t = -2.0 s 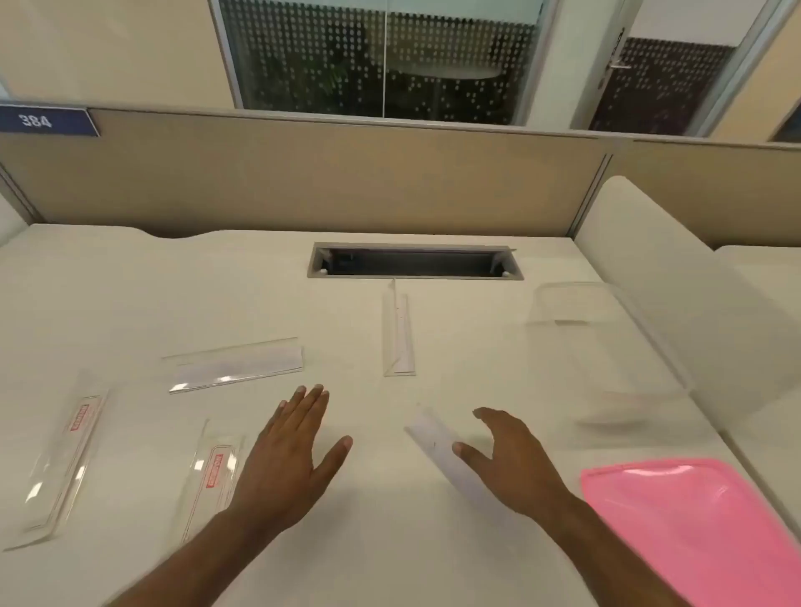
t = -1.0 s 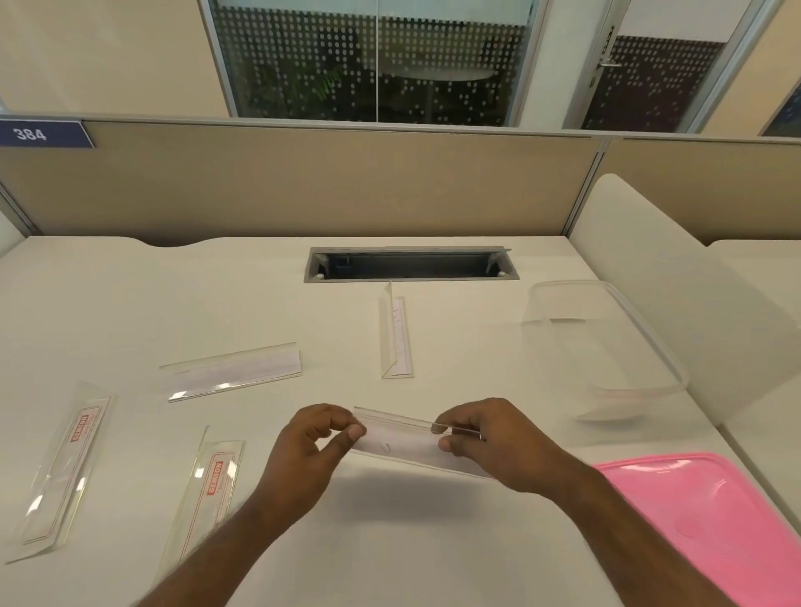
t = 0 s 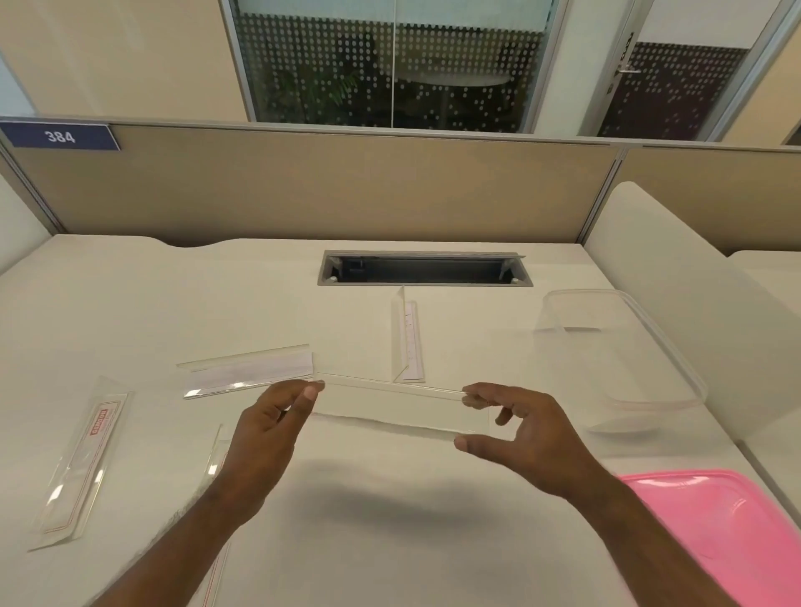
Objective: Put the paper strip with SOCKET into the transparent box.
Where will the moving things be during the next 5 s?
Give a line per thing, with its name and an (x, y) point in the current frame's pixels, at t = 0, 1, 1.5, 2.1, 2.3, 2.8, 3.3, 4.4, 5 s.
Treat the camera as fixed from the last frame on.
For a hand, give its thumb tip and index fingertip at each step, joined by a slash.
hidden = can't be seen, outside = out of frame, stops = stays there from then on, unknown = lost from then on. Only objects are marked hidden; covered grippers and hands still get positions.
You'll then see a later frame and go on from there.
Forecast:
SOCKET paper strip in clear holder: (396, 408) (406, 414) (407, 417) (455, 413) (490, 390) (597, 329) (599, 339) (570, 365) (570, 365)
left hand: (312, 389)/(324, 385) (328, 421)/(342, 399) (329, 412)/(345, 395) (396, 391)/(400, 378) (397, 373)/(389, 363) (412, 418)/(375, 379) stops
right hand: (459, 443)/(464, 390) (499, 373)/(465, 403) (501, 385)/(482, 381) (506, 453)/(481, 387) (523, 439)/(519, 392) (597, 374)/(617, 358) (594, 373)/(626, 358) (603, 339)/(601, 346) (410, 349)/(418, 364)

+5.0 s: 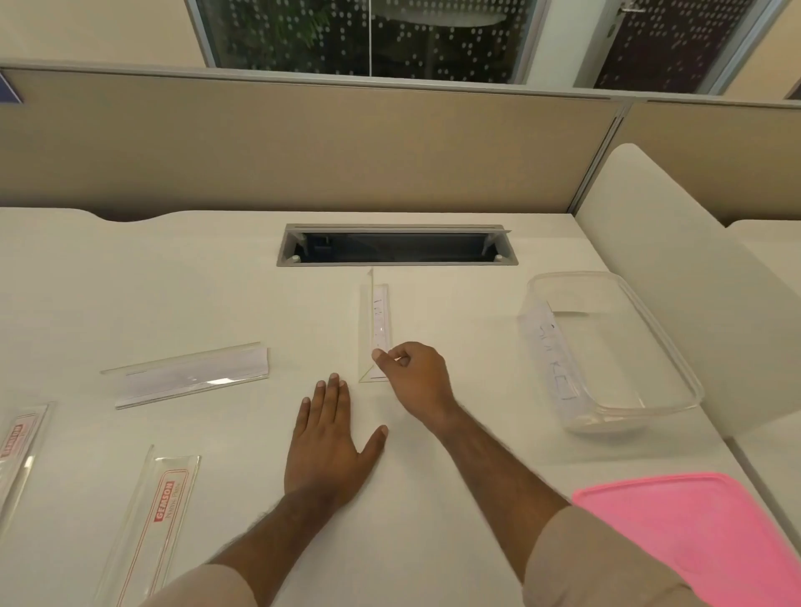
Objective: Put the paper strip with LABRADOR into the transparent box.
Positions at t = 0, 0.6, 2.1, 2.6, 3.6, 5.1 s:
LABRADOR paper strip in clear holder: (376, 328) (374, 333) (356, 406) (353, 418) (363, 431) (381, 433)
left hand: (379, 424)/(338, 376) (375, 421)/(337, 374) (257, 411)/(268, 416) (236, 383)/(273, 399) (284, 498)/(268, 386) (302, 489)/(299, 392)
right hand: (375, 349)/(386, 363) (413, 358)/(410, 378) (436, 470)/(441, 379) (443, 449)/(438, 392) (473, 402)/(441, 423) (475, 495)/(468, 392)

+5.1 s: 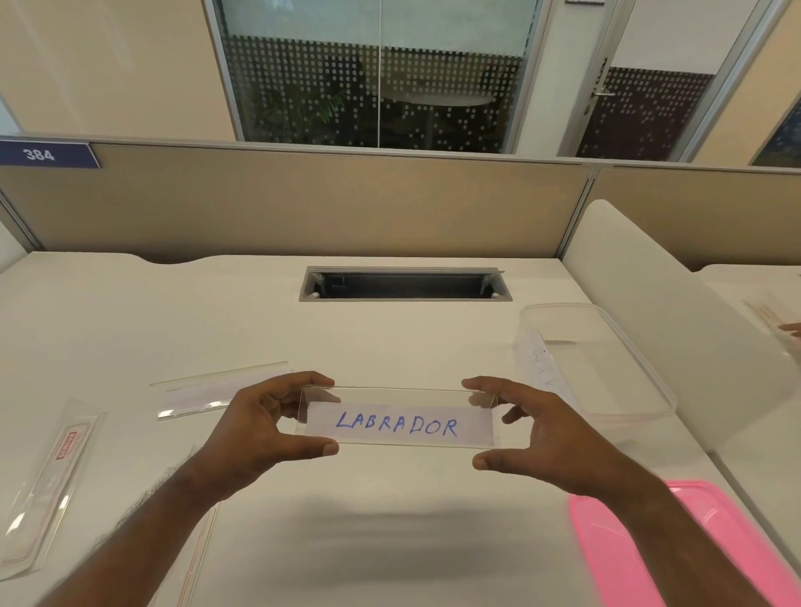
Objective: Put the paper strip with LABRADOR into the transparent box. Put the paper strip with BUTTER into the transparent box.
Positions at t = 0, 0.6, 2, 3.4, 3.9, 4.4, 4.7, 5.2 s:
LABRADOR paper strip in clear holder: (397, 421) (499, 350) (549, 373) (540, 373) stops
BUTTER paper strip in clear holder: (222, 390) (222, 390) (222, 390) (222, 390) (224, 389) (225, 392) (232, 394) (251, 393)
left hand: (335, 455)/(332, 382) (388, 393)/(361, 359) (381, 419)/(351, 382) (174, 421)/(154, 380) (183, 424)/(152, 404) (151, 382)/(159, 393) (171, 382)/(164, 410) (182, 415)/(182, 401)
right hand: (475, 464)/(467, 381) (542, 394)/(552, 340) (570, 405)/(584, 396) (335, 399)/(335, 391) (275, 405)/(293, 370) (279, 378)/(291, 371) (284, 357)/(284, 375) (311, 397)/(317, 366)

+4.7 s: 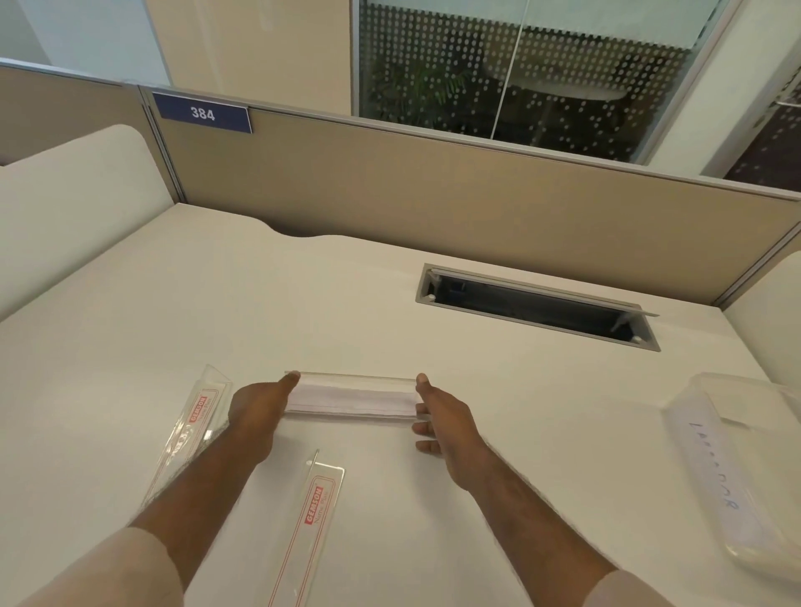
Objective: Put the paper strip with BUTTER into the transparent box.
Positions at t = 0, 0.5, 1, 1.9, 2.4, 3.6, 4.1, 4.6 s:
BUTTER paper strip in clear holder: (354, 397) (379, 405) (436, 431) (552, 446) (554, 450) (544, 486) (526, 423) (529, 435)
left hand: (298, 371)/(287, 396) (309, 412)/(309, 395) (351, 434)/(354, 417) (479, 442)/(463, 381) (478, 418)/(489, 424) (590, 453)/(569, 395) (508, 437)/(495, 372) (499, 446)/(495, 393)
right hand: (419, 376)/(412, 392) (449, 432)/(456, 396) (512, 487)/(536, 413) (682, 515)/(648, 449) (699, 447)/(637, 448) (684, 434)/(621, 424) (581, 520)/(597, 446) (605, 510)/(616, 440)

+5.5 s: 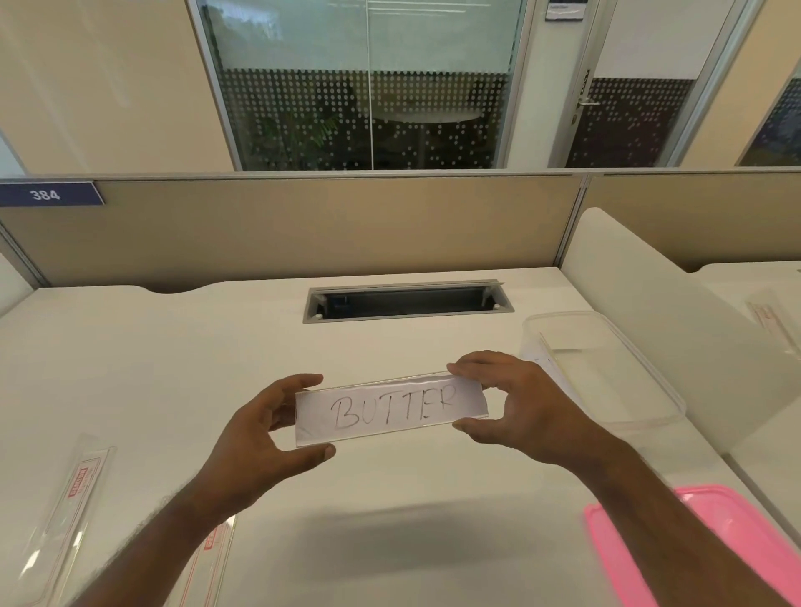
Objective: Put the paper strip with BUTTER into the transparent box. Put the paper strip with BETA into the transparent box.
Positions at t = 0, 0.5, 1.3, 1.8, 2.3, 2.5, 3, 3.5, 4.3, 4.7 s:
BUTTER paper strip in clear holder: (390, 407) (405, 405) (464, 421) (572, 354) (607, 369) (593, 374) (587, 376) stops
BETA paper strip in clear holder: (203, 563) (203, 563) (203, 563) (203, 563) (203, 563) (203, 563) (203, 563) (203, 563) (203, 563) outside
left hand: (331, 456)/(321, 382) (341, 450)/(343, 390) (395, 423)/(409, 369) (406, 405)/(377, 368) (398, 426)/(368, 392) (398, 427)/(368, 393) (399, 427)/(369, 393) (392, 433)/(365, 399) (204, 560)/(162, 519) (174, 560)/(184, 570)
right hand: (454, 421)/(449, 361) (468, 423)/(463, 362) (484, 404)/(471, 407) (586, 345)/(578, 356) (615, 359)/(629, 377) (600, 365)/(620, 372) (610, 391)/(608, 390) (571, 378)/(581, 362) (331, 456)/(333, 435) (314, 464)/(313, 442)

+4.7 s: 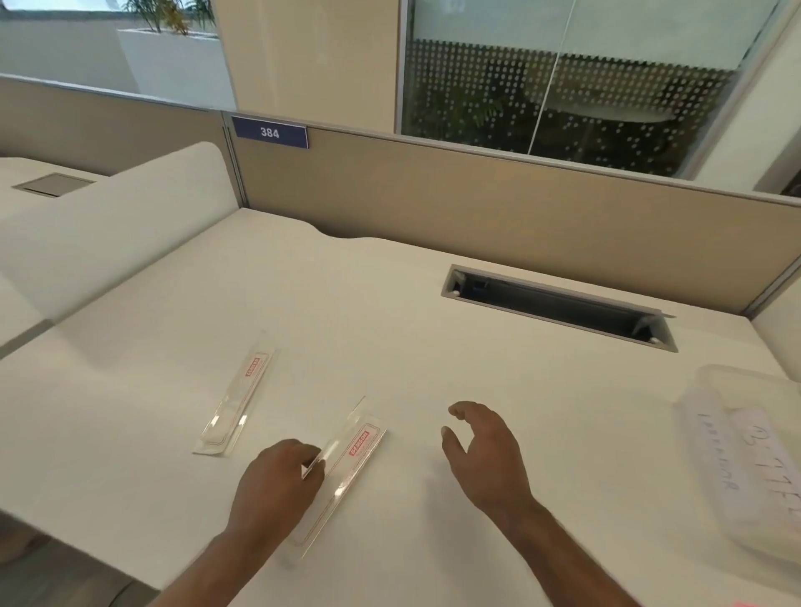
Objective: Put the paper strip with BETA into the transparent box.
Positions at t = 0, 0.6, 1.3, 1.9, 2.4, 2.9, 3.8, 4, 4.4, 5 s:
BETA paper strip in clear holder: (334, 478) (433, 403) (536, 382) (525, 409) (525, 421) (528, 412) (539, 414) (544, 414) (565, 408) (740, 392)
left hand: (318, 458)/(323, 469) (411, 394)/(418, 390) (511, 379)/(514, 373) (482, 421)/(482, 337) (494, 441)/(501, 385) (482, 428)/(489, 375) (497, 413)/(510, 358) (498, 407)/(516, 352) (511, 396)/(518, 332) (484, 420)/(455, 376)
right hand: (447, 429)/(449, 409) (462, 430)/(477, 393) (511, 431)/(510, 399) (551, 451)/(555, 397) (555, 451)/(555, 391) (586, 453)/(585, 396) (607, 385)/(570, 408) (607, 395)/(575, 416) (622, 399)/(596, 418) (792, 404)/(763, 417)

